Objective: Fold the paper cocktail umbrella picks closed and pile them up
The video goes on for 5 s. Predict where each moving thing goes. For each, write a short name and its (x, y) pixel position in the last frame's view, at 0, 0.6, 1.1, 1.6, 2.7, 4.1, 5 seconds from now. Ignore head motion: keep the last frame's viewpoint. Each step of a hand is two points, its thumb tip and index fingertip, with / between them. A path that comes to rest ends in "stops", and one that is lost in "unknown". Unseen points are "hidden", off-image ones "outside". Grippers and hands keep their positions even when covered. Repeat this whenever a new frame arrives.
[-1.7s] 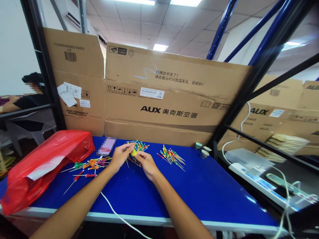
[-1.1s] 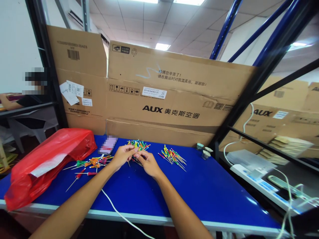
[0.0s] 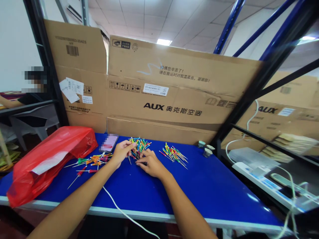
yellow paper cocktail umbrella: (133, 143) (139, 148) (142, 152) (142, 152) (145, 149) (160, 141) hidden
left hand: (136, 143)/(134, 145) (141, 151)/(138, 150) (143, 157)/(141, 156) (143, 157)/(141, 155) (145, 157)/(144, 160) (141, 149)/(141, 152) (141, 149)/(141, 152)
right hand: (138, 163)/(136, 163) (145, 149)/(144, 151) (145, 149)/(144, 149) (145, 149)/(144, 148) (146, 146)/(146, 147) (158, 143)/(157, 144) (150, 166)/(150, 164)

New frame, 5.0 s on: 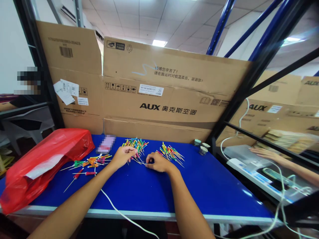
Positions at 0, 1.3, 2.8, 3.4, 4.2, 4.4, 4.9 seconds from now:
blue paper cocktail umbrella: (147, 165) (134, 149) (139, 149) (135, 142) (138, 144) (139, 146) (141, 148)
right hand: (147, 165)/(147, 164) (138, 163)/(137, 164) (141, 150)/(141, 153) (139, 151)/(135, 146) (140, 148)/(138, 148) (140, 148)/(138, 149) (142, 147)/(140, 146)

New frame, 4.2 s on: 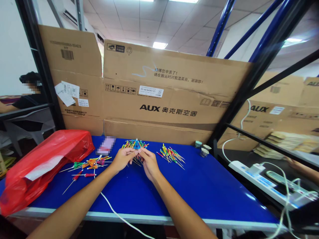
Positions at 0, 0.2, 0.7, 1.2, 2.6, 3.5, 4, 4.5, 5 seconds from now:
blue paper cocktail umbrella: (137, 145) (138, 147) (141, 149) (140, 145) (133, 146) (137, 150) (138, 153) stops
left hand: (138, 151)/(139, 154) (140, 154)/(140, 157) (141, 156)/(142, 158) (137, 149)/(139, 152) (133, 146)/(130, 150) (136, 151)/(132, 153) (141, 159)/(136, 160) stops
right hand: (139, 150)/(137, 150) (140, 150)/(138, 151) (141, 149)/(140, 148) (140, 149)/(139, 150) (136, 163)/(135, 163) (137, 158)/(136, 160) (140, 152)/(139, 153) (140, 152)/(139, 151) (138, 155)/(138, 154)

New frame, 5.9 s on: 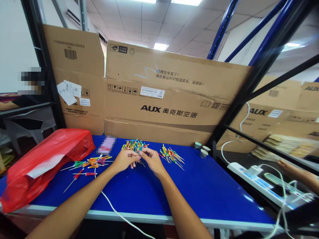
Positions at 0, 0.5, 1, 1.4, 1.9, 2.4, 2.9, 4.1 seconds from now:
blue paper cocktail umbrella: (140, 152) (140, 152) (142, 151) (167, 154) hidden hidden hidden hidden
green paper cocktail umbrella: hidden hidden hidden hidden hidden hidden (139, 153) (135, 144)
left hand: (141, 156)/(140, 159) (141, 157)/(138, 159) (141, 156)/(140, 156) (139, 154)/(139, 155) (139, 153)/(139, 155) (138, 152)/(139, 152) (139, 154)/(138, 153) (134, 147)/(134, 147)
right hand: (140, 152)/(140, 154) (140, 152)/(139, 156) (142, 150)/(141, 152) (167, 152)/(167, 152) (153, 150)/(152, 148) (144, 152)/(144, 155) (139, 154)/(139, 154) (139, 167)/(137, 166)

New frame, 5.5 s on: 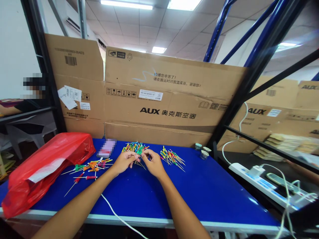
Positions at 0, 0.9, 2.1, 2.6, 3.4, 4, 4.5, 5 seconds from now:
green paper cocktail umbrella: (139, 151) (139, 149) (140, 148) (132, 147) (131, 146) (138, 154) stops
left hand: (139, 154)/(139, 158) (139, 153)/(139, 156) (138, 153)/(140, 155) (134, 147)/(133, 149) (133, 148)/(131, 152) (140, 161)/(137, 162) stops
right hand: (142, 154)/(142, 155) (139, 153)/(137, 153) (141, 151)/(139, 154) (132, 159)/(132, 161) (137, 172)/(134, 173) (141, 154)/(140, 154) (141, 154)/(139, 153) (138, 156)/(138, 156)

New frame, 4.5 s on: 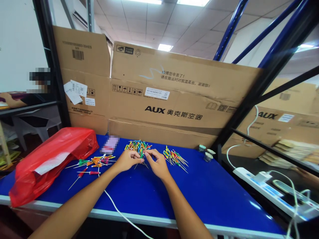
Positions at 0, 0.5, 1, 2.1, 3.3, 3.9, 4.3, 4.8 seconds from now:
left hand: (144, 160)/(141, 161) (144, 160)/(141, 161) (146, 161)/(146, 163) (144, 159)/(143, 161) (142, 154)/(141, 157) (143, 155)/(142, 158) (139, 149)/(140, 149) (143, 157)/(142, 157)
right hand: (145, 153)/(143, 152) (142, 154)/(141, 155) (147, 150)/(146, 152) (143, 156)/(143, 159) (146, 157)/(144, 154) (148, 155)/(145, 154) (142, 157)/(140, 158) (143, 156)/(143, 157)

